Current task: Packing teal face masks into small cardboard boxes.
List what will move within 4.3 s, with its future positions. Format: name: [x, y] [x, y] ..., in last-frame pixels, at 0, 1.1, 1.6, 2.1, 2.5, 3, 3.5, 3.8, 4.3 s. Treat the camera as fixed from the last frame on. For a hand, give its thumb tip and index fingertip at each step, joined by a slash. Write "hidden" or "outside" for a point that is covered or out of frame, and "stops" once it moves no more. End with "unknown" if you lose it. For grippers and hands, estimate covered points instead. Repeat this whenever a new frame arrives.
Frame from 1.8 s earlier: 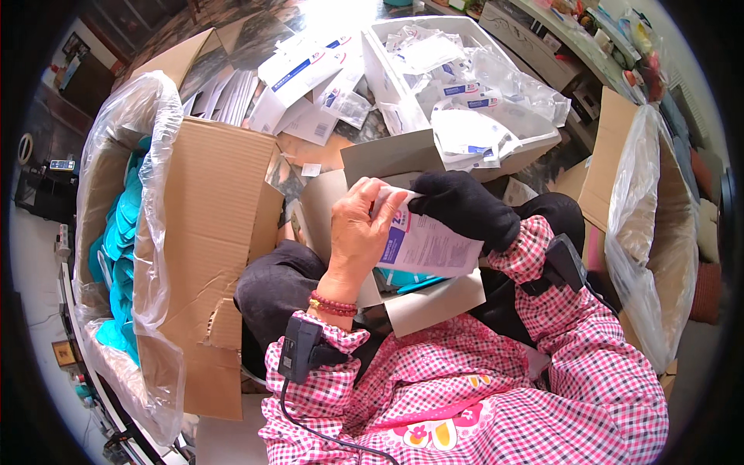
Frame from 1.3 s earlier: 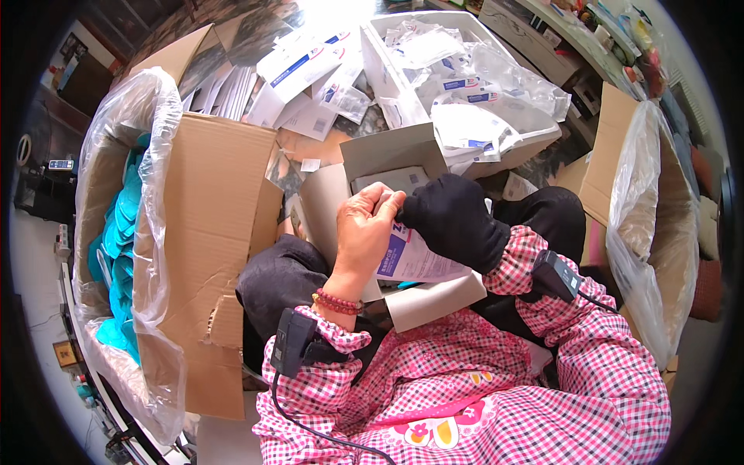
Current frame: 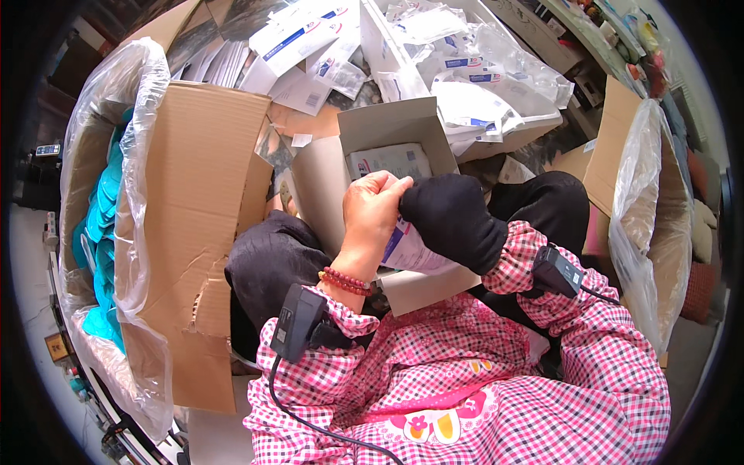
white and clear mask wrapper: [413, 242] [431, 216] [431, 229] [410, 235] [424, 223] [425, 199] [421, 211] [403, 228] [439, 195]
teal face mask with white straps: hidden [444, 226] [438, 241] [412, 244] [427, 230] [428, 204] [422, 221] [427, 215] [440, 201]
left hand: [404, 179]/[397, 195] [401, 170]/[398, 171] [408, 169]/[394, 181] [405, 178]/[394, 201] [394, 161]/[394, 181] [403, 171]/[406, 159] [405, 165]/[394, 172] [391, 166]/[386, 176] [363, 153]/[351, 161]
right hand: [409, 213]/[406, 207] [418, 178]/[421, 163] [412, 191]/[409, 184] [414, 210]/[409, 203] [429, 187]/[426, 182] [438, 166]/[433, 159] [410, 181]/[411, 170] [400, 207]/[400, 204] [441, 174]/[458, 170]

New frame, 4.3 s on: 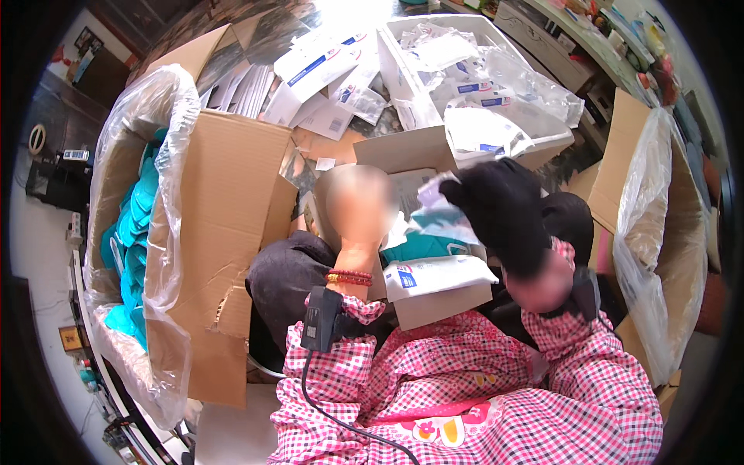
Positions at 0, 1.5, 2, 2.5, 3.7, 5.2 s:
white and clear mask wrapper: [439, 215] [406, 194] stops
white and clear mask wrapper: [439, 276] [418, 254] [402, 272] [429, 245] [438, 239] [518, 91]
teal face mask with white straps: [439, 221] [413, 211] stops
teal face mask with white straps: hidden hidden hidden [438, 253] [440, 241] [398, 189]
left hand: [377, 176]/[366, 184] [412, 201]/[405, 213] [395, 191]/[395, 204] [398, 180]/[411, 197] [400, 196]/[394, 196] [385, 192]/[386, 184]
right hand: [440, 196]/[456, 192] [425, 230]/[419, 229] [423, 266]/[418, 260] [427, 214]/[423, 199] [433, 200]/[423, 189] [540, 82]/[538, 75]

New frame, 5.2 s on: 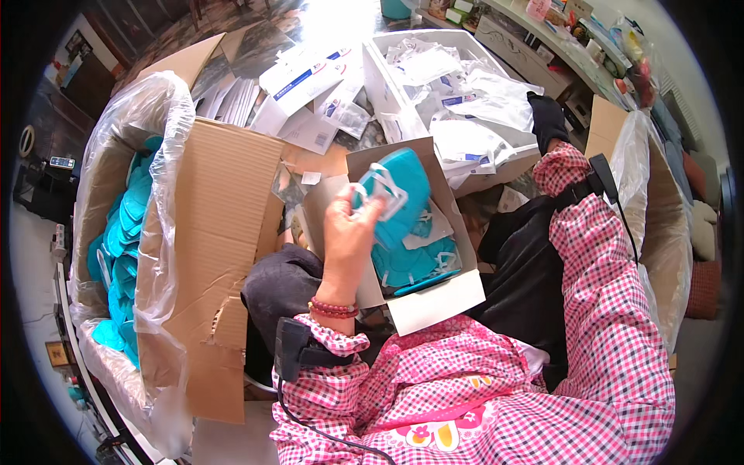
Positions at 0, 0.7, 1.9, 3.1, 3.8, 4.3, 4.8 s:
white and clear mask wrapper: [428, 223] [409, 212] [429, 213] [422, 195] [444, 180] [466, 129] [466, 129]
white and clear mask wrapper: [500, 102] [495, 118] [495, 118] [495, 118] hidden hidden hidden
teal face mask with white straps: [422, 223] [416, 209] [469, 197] [439, 176] [419, 130] [416, 152] [401, 150]
teal face mask with white straps: [393, 195] [430, 273] [430, 273] [430, 273] [430, 273] [430, 273] [426, 281]
teal face mask with white straps: [416, 263] [416, 263] [416, 263] [416, 263] [416, 263] [416, 263] [397, 257]
left hand: [378, 200]/[378, 193] [409, 231]/[402, 226] [404, 193]/[403, 164] [400, 184]/[388, 168] [364, 158]/[362, 161] [364, 165]/[361, 162] [361, 160]/[357, 158]
right hand: [520, 93]/[518, 87] [443, 145]/[442, 135] [424, 196]/[415, 180] [428, 166]/[417, 157] [461, 150]/[455, 142] [491, 89]/[494, 81] [410, 275]/[389, 230]

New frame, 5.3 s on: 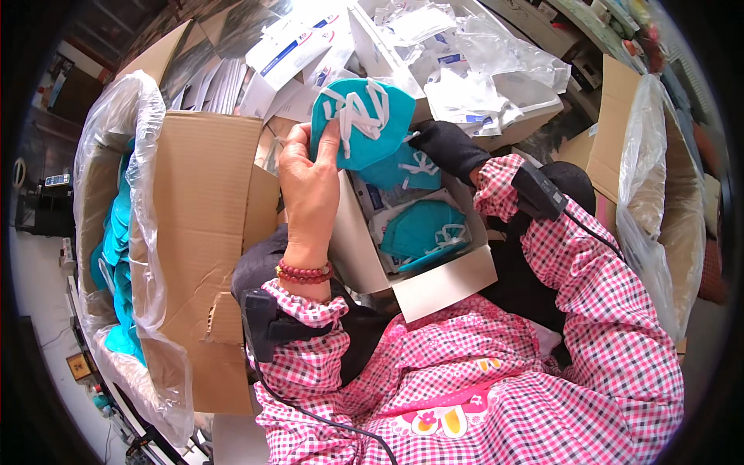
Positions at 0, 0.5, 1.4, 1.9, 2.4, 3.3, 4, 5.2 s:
teal face mask with white straps: [362, 122] [391, 139] [381, 178] [406, 186] [374, 153] [394, 177] [391, 148] [409, 103]
teal face mask with white straps: [401, 170] [389, 80] [442, 89] [455, 160] [413, 102] [412, 85] [411, 92] [435, 91]
teal face mask with white straps: [393, 174] [384, 85] [427, 133] [449, 158] [408, 103] [412, 90] [409, 96] [442, 93]
teal face mask with white straps: [421, 230] [421, 230] [421, 230] [421, 230] [421, 230] [421, 230] [421, 230] [436, 227]
left hand: [330, 126]/[333, 131] [354, 140]/[354, 130] [361, 172]/[355, 130] [398, 178]/[390, 158] [358, 141]/[349, 131] [380, 176]/[370, 169] [366, 135]/[354, 119] [413, 226]/[406, 209]
right hand: [411, 144]/[412, 140] [415, 148]/[404, 145] [456, 81]/[444, 72] [418, 133]/[409, 132] [418, 116]/[410, 114] [436, 90]/[431, 85] [434, 97]/[419, 90] [424, 98]/[426, 84]

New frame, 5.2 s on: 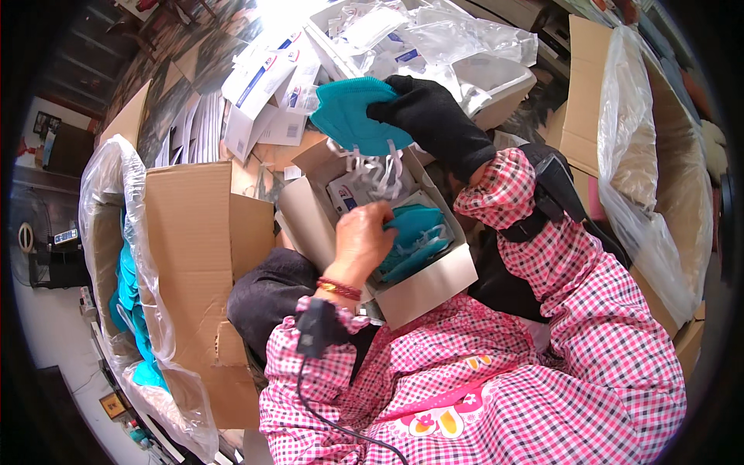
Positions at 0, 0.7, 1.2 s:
teal face mask with white straps: [360, 116] [343, 142] [330, 137]
teal face mask with white straps: [358, 110] [339, 134] [328, 127]
teal face mask with white straps: [358, 114] [340, 138] [329, 132]
teal face mask with white straps: [409, 232] [330, 178] [311, 183]
left hand: [394, 233]/[384, 217] [341, 164]/[315, 148] [303, 164]/[287, 126]
right hand: [372, 109]/[376, 92] [353, 135]/[350, 116] [355, 140]/[344, 110]

